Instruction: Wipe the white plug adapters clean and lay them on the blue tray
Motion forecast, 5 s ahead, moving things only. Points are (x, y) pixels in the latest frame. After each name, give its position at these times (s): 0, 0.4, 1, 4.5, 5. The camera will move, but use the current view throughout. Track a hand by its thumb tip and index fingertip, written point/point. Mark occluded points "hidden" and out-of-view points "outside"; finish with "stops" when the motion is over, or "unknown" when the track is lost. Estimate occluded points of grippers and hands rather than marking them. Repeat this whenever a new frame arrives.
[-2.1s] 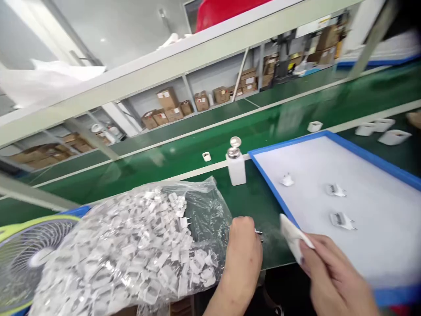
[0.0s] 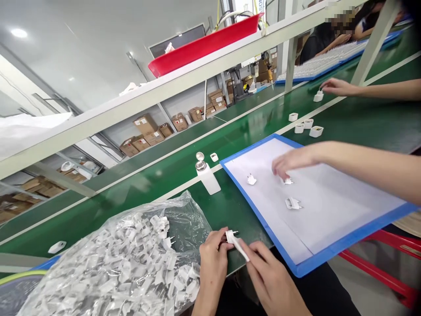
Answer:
white wiping cloth: (239, 248) (249, 254) (251, 265) (379, 240) (323, 243)
white plug adapter: (230, 236) (236, 259) (231, 246) (270, 179) (277, 187)
left hand: (223, 244)/(231, 229) (242, 265)/(243, 246) (237, 252)/(238, 246) (270, 183)/(267, 172) (176, 253)/(182, 240)
right hand: (251, 261)/(235, 241) (257, 262)/(239, 252) (257, 269)/(242, 269) (308, 193)/(301, 201) unknown

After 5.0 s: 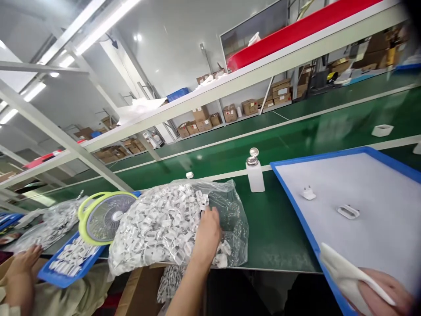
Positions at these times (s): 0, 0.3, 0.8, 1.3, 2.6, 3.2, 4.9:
white wiping cloth: (412, 301) (358, 280) (299, 257) (278, 238) (266, 234) (286, 265) hidden
white plug adapter: hidden (201, 214) (268, 244) (264, 239) (262, 239) (264, 238) (278, 263)
left hand: (214, 223)/(219, 216) (203, 226)/(213, 226) (263, 238)/(265, 240) (260, 247)/(265, 233) (251, 243)/(268, 235) (259, 247)/(265, 229) (281, 273)/(277, 250)

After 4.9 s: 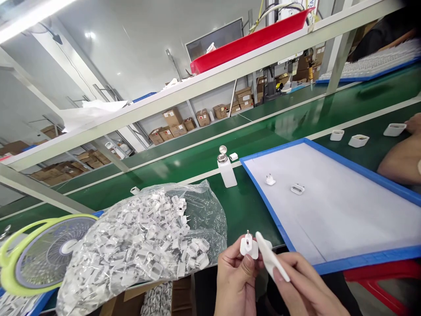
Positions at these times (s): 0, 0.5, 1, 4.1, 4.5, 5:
white wiping cloth: hidden (257, 236) (270, 248) (283, 204) (311, 198) (338, 202)
white plug adapter: (249, 247) (249, 240) (257, 246) (256, 189) (278, 168) (289, 156)
left hand: (250, 254)/(248, 235) (251, 243)/(247, 228) (263, 256)/(252, 232) (252, 199)/(259, 197) (283, 177)/(278, 169) (291, 168)/(287, 158)

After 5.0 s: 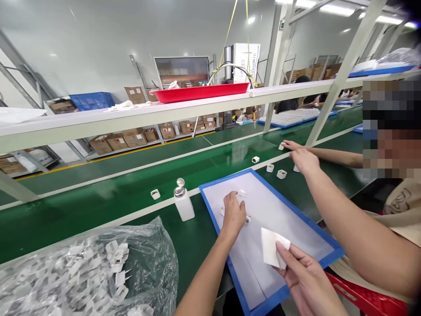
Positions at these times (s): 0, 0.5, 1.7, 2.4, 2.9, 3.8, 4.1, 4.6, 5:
white wiping cloth: (274, 248) (215, 259) (215, 265) (206, 211) (208, 208) (211, 212) (212, 214) (211, 209) (207, 200)
left hand: (243, 204)/(240, 194) (211, 258)/(213, 252) (193, 243)/(192, 231) (193, 211)/(182, 199) (190, 218)/(187, 201) (178, 220)/(189, 201) (178, 220)/(190, 201) (184, 220)/(190, 204) (193, 205)/(185, 195)
right hand: (275, 245)/(266, 237) (214, 261)/(211, 247) (212, 261)/(209, 258) (207, 207)/(203, 206) (209, 203)/(206, 203) (210, 205)/(208, 205) (211, 203)/(208, 202) (210, 200)/(208, 200) (211, 192)/(208, 192)

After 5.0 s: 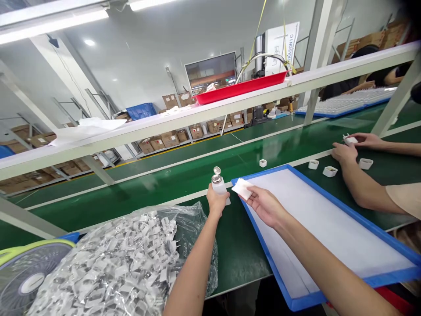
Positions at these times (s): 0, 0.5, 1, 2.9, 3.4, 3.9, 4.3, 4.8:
white wiping cloth: (242, 188) (238, 197) (232, 227) (252, 247) (250, 245) (254, 244) (251, 246) (260, 248)
white plug adapter: hidden hidden hidden hidden hidden hidden (202, 230) (236, 245)
left hand: (228, 194)/(219, 184) (228, 197)/(216, 184) (227, 231)/(223, 207) unknown
right hand: (246, 181)/(243, 181) (240, 187)/(237, 188) (234, 223)/(229, 221) (256, 242)/(253, 237) (255, 240)/(255, 238) (259, 236)/(257, 237) (253, 240)/(250, 241) (261, 241)/(255, 241)

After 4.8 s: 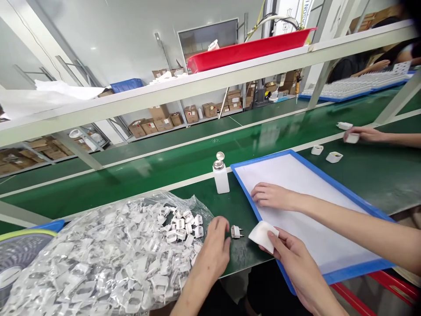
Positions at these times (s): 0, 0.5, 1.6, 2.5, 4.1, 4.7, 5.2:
white wiping cloth: (263, 235) (240, 231) (243, 233) (239, 240) hidden (290, 230) (267, 239)
white plug adapter: (236, 232) (234, 234) (239, 241) (228, 237) (300, 202) (294, 199) hidden
white plug adapter: hidden hidden hidden hidden hidden (198, 220) (235, 235)
left hand: (224, 242)/(233, 233) (227, 241)/(239, 233) (230, 240)/(244, 236) (243, 237)/(242, 237) (300, 207)/(294, 187) (194, 237)/(201, 225) (230, 244)/(242, 229)
right hand: (265, 229)/(257, 228) (240, 245)/(228, 232) (244, 232)/(235, 235) (254, 261)/(236, 242) unknown

